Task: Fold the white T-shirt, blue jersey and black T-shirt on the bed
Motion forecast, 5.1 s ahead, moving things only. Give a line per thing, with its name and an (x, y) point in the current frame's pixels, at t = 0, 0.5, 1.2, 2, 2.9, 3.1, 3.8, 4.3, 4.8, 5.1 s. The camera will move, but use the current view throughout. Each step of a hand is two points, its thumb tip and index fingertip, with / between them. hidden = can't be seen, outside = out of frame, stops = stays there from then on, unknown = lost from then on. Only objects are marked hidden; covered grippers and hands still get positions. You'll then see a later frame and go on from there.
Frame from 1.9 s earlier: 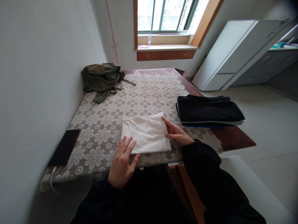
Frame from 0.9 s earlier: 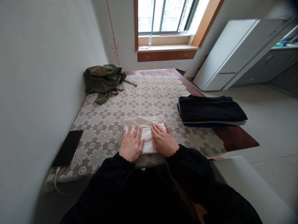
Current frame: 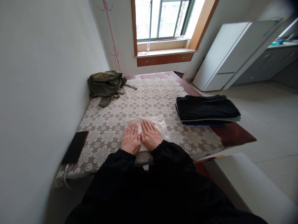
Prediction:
left hand: (139, 134)/(138, 125) (139, 134)/(137, 124) (139, 138)/(138, 128) (137, 144)/(135, 133) (144, 147)/(147, 135) (139, 148)/(142, 136) (127, 152)/(129, 151) (125, 152)/(125, 153) (149, 158)/(152, 149) (148, 152)/(149, 150)
right hand: (142, 133)/(142, 123) (142, 133)/(142, 123) (142, 133)/(142, 123) (157, 132)/(154, 124) (156, 133)/(153, 124) (156, 133)/(154, 124) (161, 149)/(157, 145) (168, 148)/(165, 150) (161, 150)/(160, 149) (154, 151)/(152, 152)

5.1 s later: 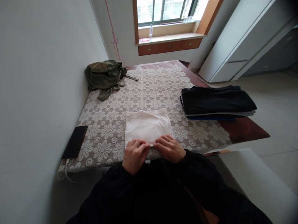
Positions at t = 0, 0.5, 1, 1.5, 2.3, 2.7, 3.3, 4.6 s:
left hand: (149, 148)/(150, 146) (145, 146)/(145, 148) (137, 147)/(138, 148) (129, 148)/(131, 147) (125, 148)/(126, 149) (122, 149)/(122, 151) (124, 148)/(123, 152) (128, 135)/(123, 142)

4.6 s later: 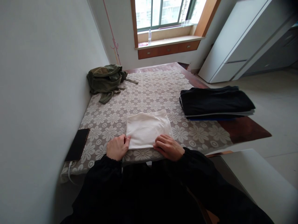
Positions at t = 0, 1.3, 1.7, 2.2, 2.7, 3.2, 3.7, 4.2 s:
left hand: (129, 137)/(125, 144) (128, 120)/(126, 123) (128, 119)/(125, 123) (129, 120)/(126, 123) (129, 120)/(126, 125) (142, 147)/(139, 148) (143, 148)/(142, 150) (131, 148)/(131, 151)
right hand: (154, 148)/(156, 149) (154, 147)/(156, 149) (154, 147)/(156, 149) (154, 147)/(156, 149) (156, 148)/(156, 149) (172, 146)/(168, 146) (168, 145)/(168, 148) (168, 146)/(168, 148)

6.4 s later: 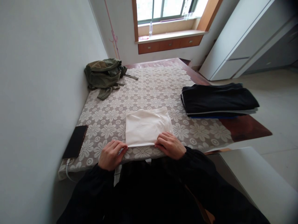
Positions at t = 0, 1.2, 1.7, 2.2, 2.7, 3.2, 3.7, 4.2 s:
left hand: (126, 148)/(126, 148) (126, 148)/(127, 149) (125, 142)/(124, 144) (127, 139)/(123, 137) (135, 141)/(136, 141) (134, 141)/(132, 146) (131, 140)/(129, 148) (131, 144)/(128, 153)
right hand: (155, 145)/(157, 146) (156, 145)/(158, 147) (175, 134)/(176, 136) (156, 167)/(157, 171) (142, 177)/(144, 181) (136, 180)/(132, 166) (136, 170)/(136, 141) (135, 173)/(130, 148)

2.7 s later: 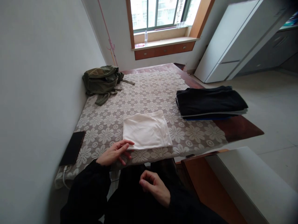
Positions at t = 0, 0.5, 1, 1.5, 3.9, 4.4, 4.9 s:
left hand: (131, 145)/(133, 146) (131, 146)/(129, 150) (128, 145)/(126, 152) (128, 149)/(125, 157) (161, 140)/(158, 128) (161, 140)/(158, 127) (157, 137)/(157, 127)
right hand: (139, 181)/(141, 186) (133, 184)/(129, 171) (132, 175)/(133, 145) (131, 177)/(127, 152) unknown

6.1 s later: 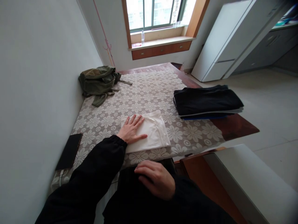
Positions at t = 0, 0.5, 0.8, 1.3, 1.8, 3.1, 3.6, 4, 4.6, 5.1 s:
left hand: (147, 136)/(145, 118) (145, 131)/(144, 118) (144, 130)/(143, 117) (144, 130)/(141, 117) (144, 129)/(142, 117) (138, 135)/(139, 124) (153, 138)/(150, 125) (138, 143)/(138, 131) (116, 149)/(118, 142) (121, 155)/(121, 153)
right hand: (140, 179)/(133, 175) (144, 131)/(147, 121) (149, 132)/(152, 122) (151, 133)/(153, 122) (146, 127)/(143, 118) (153, 131)/(152, 121) stops

